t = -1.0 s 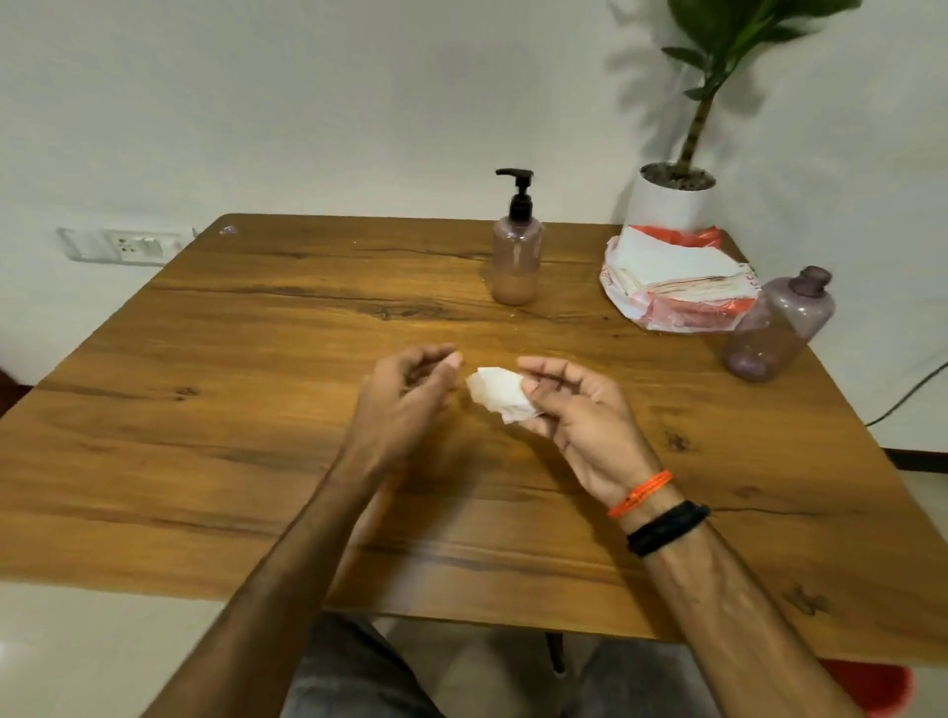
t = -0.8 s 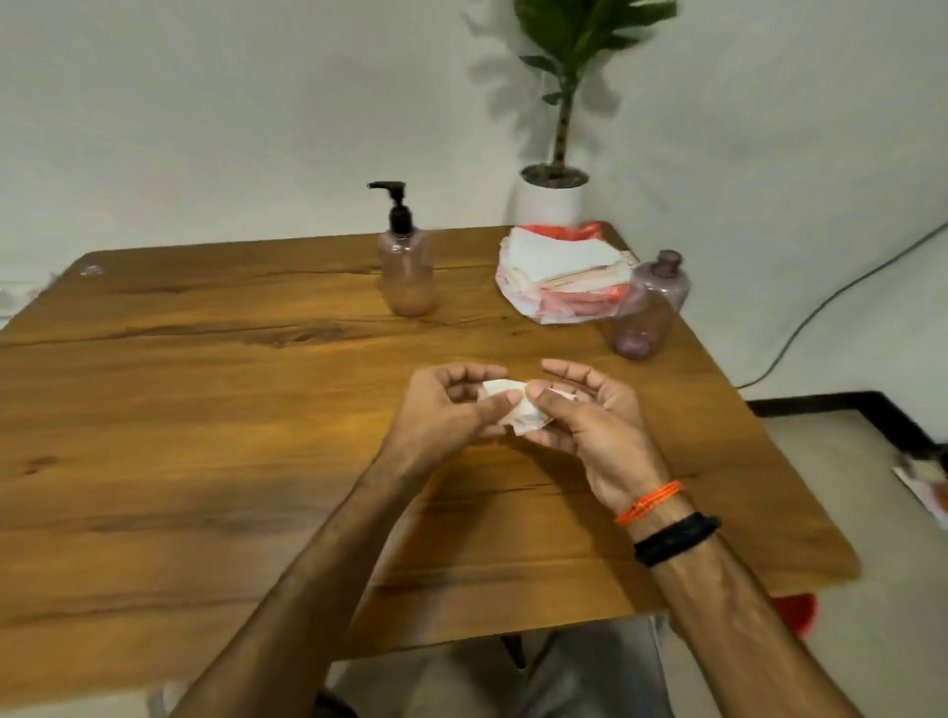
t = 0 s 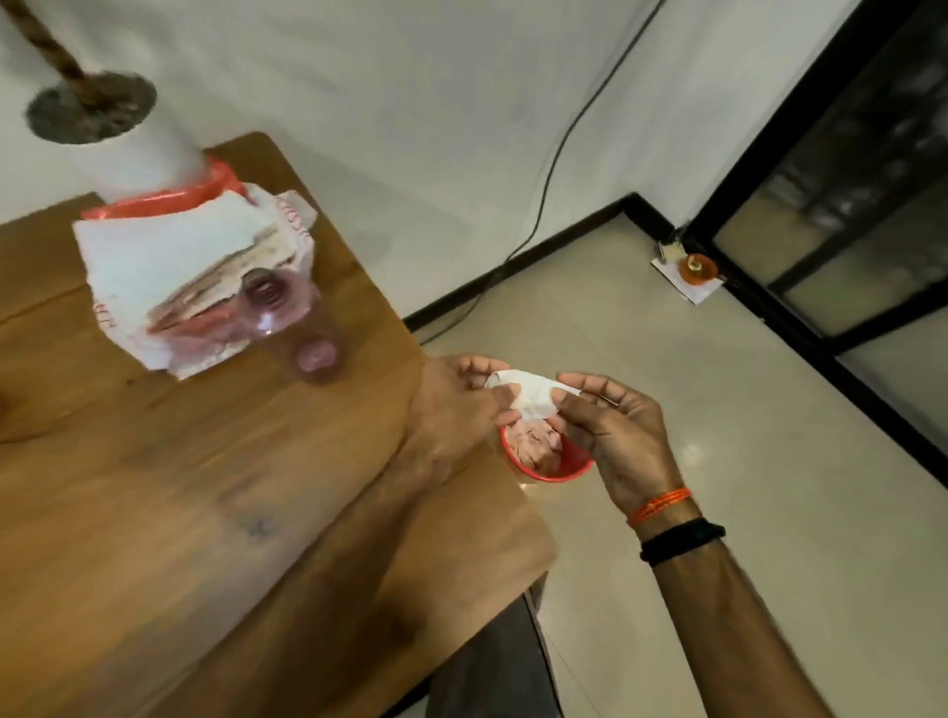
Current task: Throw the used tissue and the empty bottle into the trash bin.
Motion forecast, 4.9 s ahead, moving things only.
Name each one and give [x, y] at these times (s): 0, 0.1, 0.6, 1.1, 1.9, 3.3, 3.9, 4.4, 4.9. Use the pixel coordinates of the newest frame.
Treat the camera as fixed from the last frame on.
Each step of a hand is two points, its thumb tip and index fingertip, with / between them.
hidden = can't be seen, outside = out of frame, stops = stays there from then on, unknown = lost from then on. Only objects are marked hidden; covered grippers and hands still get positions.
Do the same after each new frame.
crumpled white tissue: [532, 394] [564, 384] [586, 426] [562, 412] hidden hidden hidden hidden hidden
empty purple bottle without cap: [290, 323] [290, 323] [290, 323] [290, 323] [290, 323] [530, 338] [552, 453] [534, 444] [534, 444]
left hand: [515, 396]/[509, 378] [543, 389]/[541, 369] [574, 418]/[569, 415] [558, 422]/[539, 423] [513, 357]/[493, 338] [535, 318]/[529, 273] [580, 423]/[574, 410] [567, 412]/[569, 398] [534, 362]/[528, 339]
right hand: [556, 397]/[557, 382] [592, 389]/[590, 376] [605, 435]/[602, 424] [594, 433]/[595, 421] [575, 382]/[571, 354] [544, 338]/[543, 287] [592, 443]/[581, 412] [595, 430]/[594, 406] [573, 378]/[574, 342]

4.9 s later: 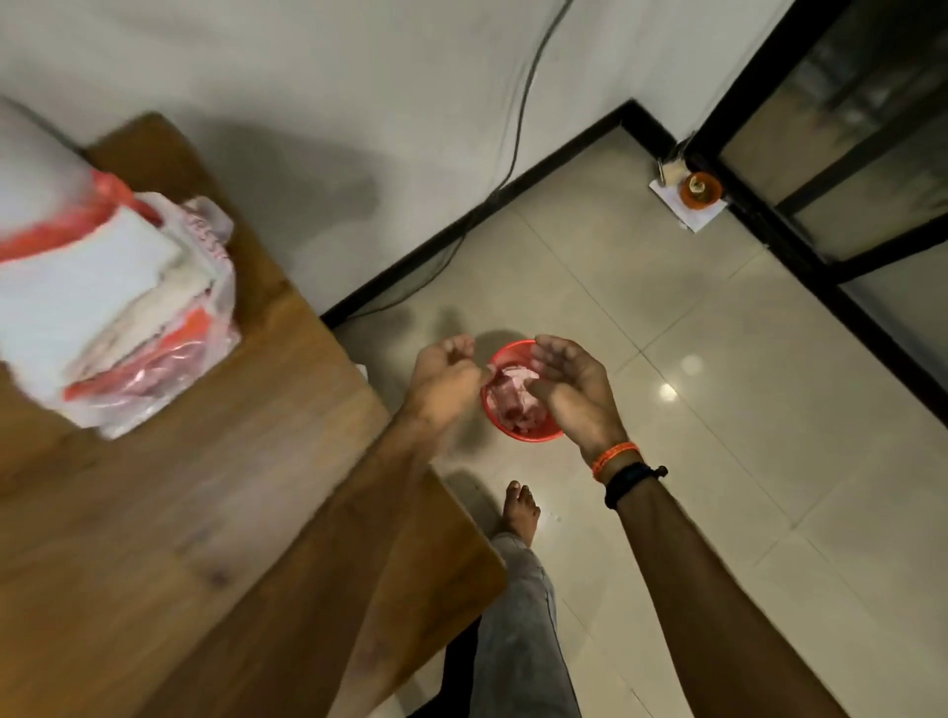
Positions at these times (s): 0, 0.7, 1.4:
left hand: [489, 377]/[482, 353] outside outside
right hand: [532, 390]/[534, 348] outside outside

